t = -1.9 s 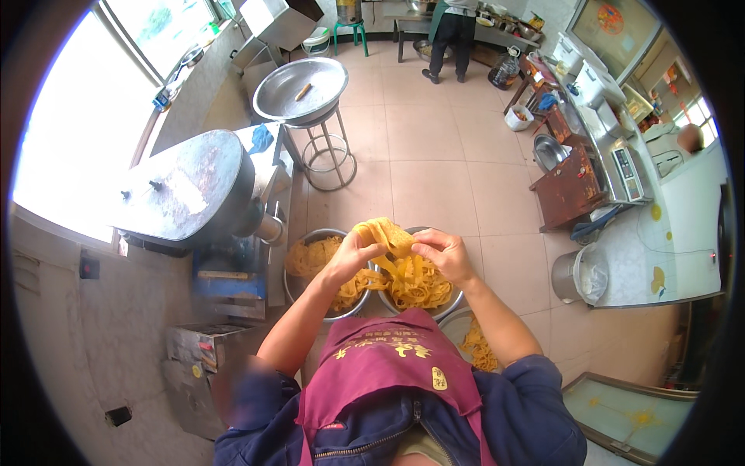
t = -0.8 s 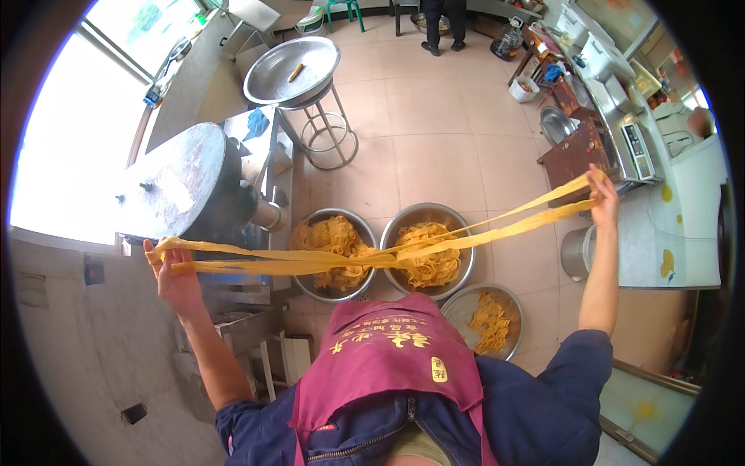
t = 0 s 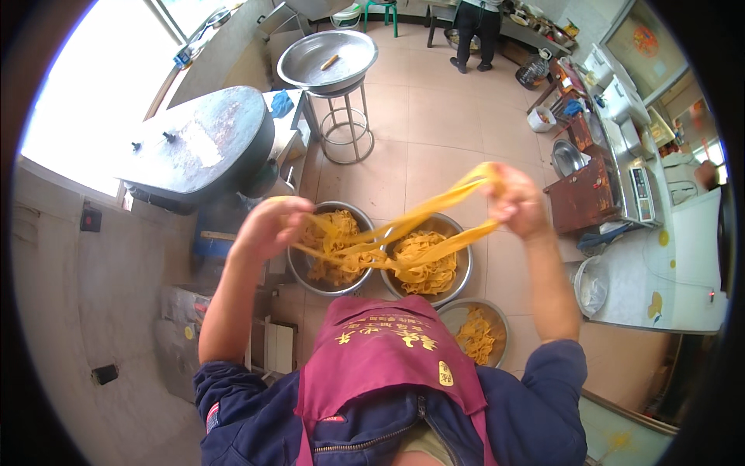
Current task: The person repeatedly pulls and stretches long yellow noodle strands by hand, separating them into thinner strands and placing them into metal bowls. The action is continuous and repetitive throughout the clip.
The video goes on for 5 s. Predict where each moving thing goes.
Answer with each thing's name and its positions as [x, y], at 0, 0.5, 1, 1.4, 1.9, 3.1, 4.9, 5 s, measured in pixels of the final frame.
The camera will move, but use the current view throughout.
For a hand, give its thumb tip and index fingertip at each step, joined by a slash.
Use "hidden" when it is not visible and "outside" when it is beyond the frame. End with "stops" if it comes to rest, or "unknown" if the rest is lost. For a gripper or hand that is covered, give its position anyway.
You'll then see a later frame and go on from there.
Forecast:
long yellow noodle strands: [402, 231] [362, 250] [365, 212] [441, 254] [448, 263] [378, 298] [384, 211] [332, 219]
left hand: [292, 204]/[307, 207] [146, 236]/[143, 214] [415, 176]/[443, 156] [357, 246]/[391, 261] [347, 260]/[350, 257] [324, 268]/[316, 260] [294, 248]/[310, 241] [306, 266]/[324, 260]
right hand: [505, 196]/[489, 168] [577, 184]/[570, 171] [441, 230]/[439, 180] [523, 239]/[508, 206] [550, 244]/[537, 237] [360, 312]/[359, 315] [499, 201]/[495, 211] [440, 184]/[426, 194]

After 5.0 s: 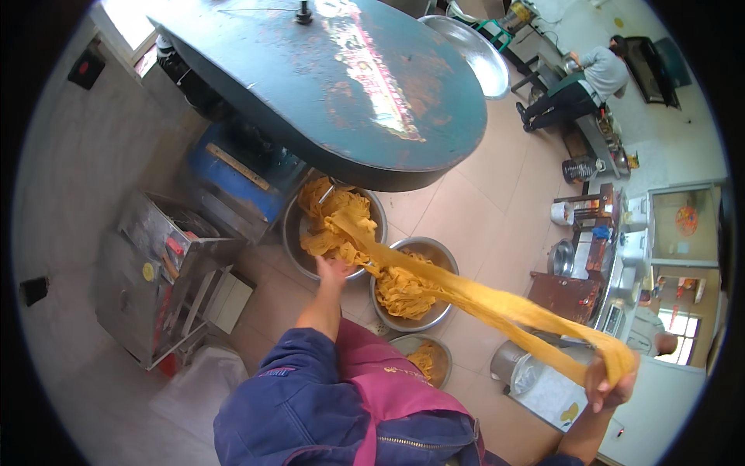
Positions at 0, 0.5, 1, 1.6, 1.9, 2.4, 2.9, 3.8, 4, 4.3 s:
long yellow noodle strands: [477, 296] [511, 316] [544, 335] [600, 361] [558, 394] [556, 399] [588, 371] [591, 390] [568, 401] [546, 396]
left hand: [317, 252]/[336, 252] [416, 238]/[427, 230] [551, 348]/[582, 300] [602, 372]/[605, 354] [611, 259]/[611, 197] [477, 224]/[505, 184] [589, 377]/[624, 352] [580, 407]/[572, 366] [491, 359]/[514, 327] [90, 167]/[93, 136]
right hand: [628, 379]/[604, 364] [610, 389]/[587, 383] [547, 375]/[556, 339] [602, 386]/[600, 380] [627, 376]/[633, 363] [631, 396]/[645, 364] [582, 374]/[600, 349] [611, 388]/[613, 351] [637, 372]/[644, 338] [647, 365]/[655, 352]

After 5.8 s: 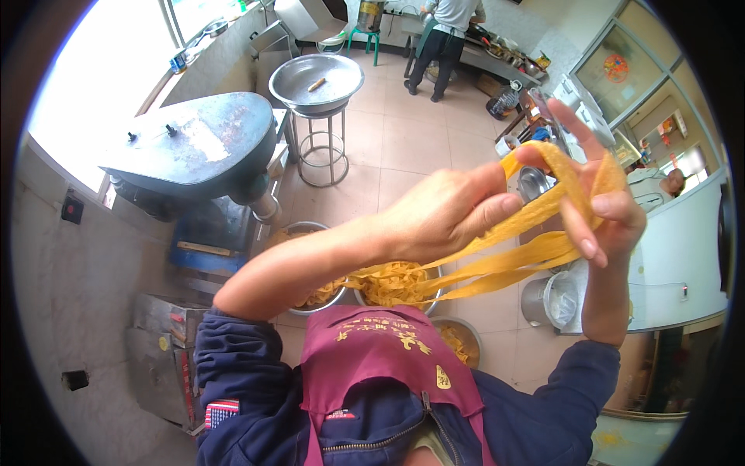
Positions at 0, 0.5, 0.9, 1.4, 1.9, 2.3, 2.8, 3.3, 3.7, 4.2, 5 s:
long yellow noodle strands: [518, 221] [527, 216] [516, 202] [364, 226] [373, 247] [416, 261] [422, 255] [385, 230] [415, 183] [424, 244] [387, 251]
left hand: [515, 205]/[493, 205] [413, 211]/[444, 228] [327, 216]/[330, 212] [360, 220]/[363, 206] [405, 288]/[419, 273] [311, 270]/[341, 264] [291, 271]/[306, 258] [335, 235]/[335, 187] [432, 193]/[438, 142] [292, 219]/[301, 203] [274, 226]/[263, 167]

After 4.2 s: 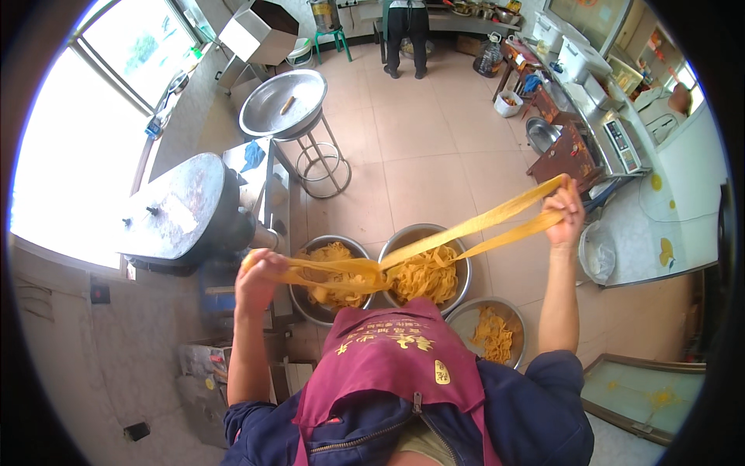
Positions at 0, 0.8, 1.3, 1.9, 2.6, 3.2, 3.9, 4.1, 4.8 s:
long yellow noodle strands: [390, 263] [340, 286] [311, 255] [339, 258] [350, 263] [329, 281] [279, 297] [336, 221] [490, 213]
left hand: [263, 267]/[267, 250] [243, 282]/[219, 233] [316, 282]/[292, 182] [354, 286]/[319, 206] [282, 278]/[303, 272] [128, 312]/[125, 300] [170, 332]/[166, 269] [291, 301]/[299, 224] [336, 264]/[342, 269]
right hand: [576, 184]/[566, 176] [509, 237]/[471, 204] [360, 283]/[343, 250] [365, 280]/[359, 259] [407, 258]/[398, 238] [591, 142]/[582, 139] [540, 157]/[527, 80] [455, 199]/[414, 103] unknown

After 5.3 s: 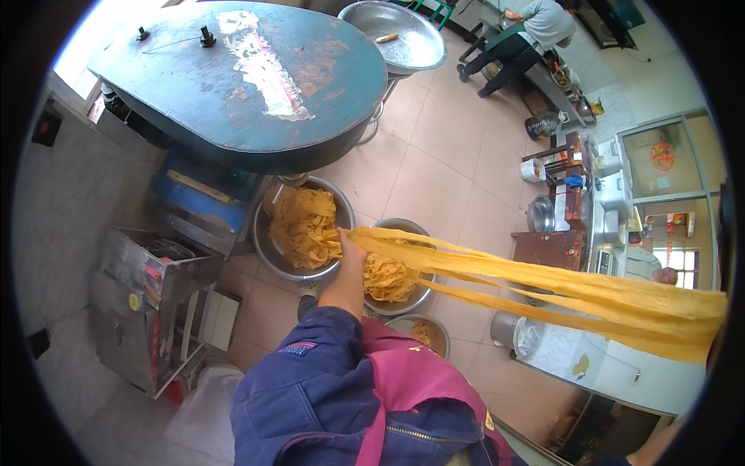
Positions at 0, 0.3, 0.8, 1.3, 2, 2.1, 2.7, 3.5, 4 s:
long yellow noodle strands: [536, 283] [521, 275] [443, 277] [474, 260] [480, 302] [480, 313] [487, 319] [503, 343] [502, 332]
left hand: [337, 226]/[359, 224] [333, 217]/[338, 216] [367, 275]/[382, 221] [479, 281]/[523, 250] [253, 261]/[227, 189] [221, 254]/[188, 183] [368, 275]/[394, 191] [344, 293]/[338, 288] [43, 241]/[38, 222]

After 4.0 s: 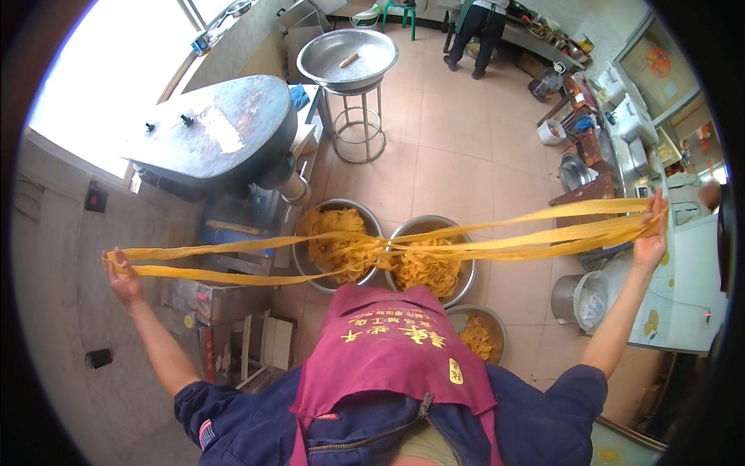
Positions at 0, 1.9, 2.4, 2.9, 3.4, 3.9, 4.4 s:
long yellow noodle strands: [390, 247] [521, 273] [460, 229] [332, 241] [400, 237] [385, 231] [477, 161]
left hand: [112, 260]/[107, 248] [326, 248]/[339, 240] [288, 240]/[294, 234] [319, 245]/[343, 209] [366, 251]/[398, 245] [356, 241]/[378, 181] [509, 214]/[548, 114]

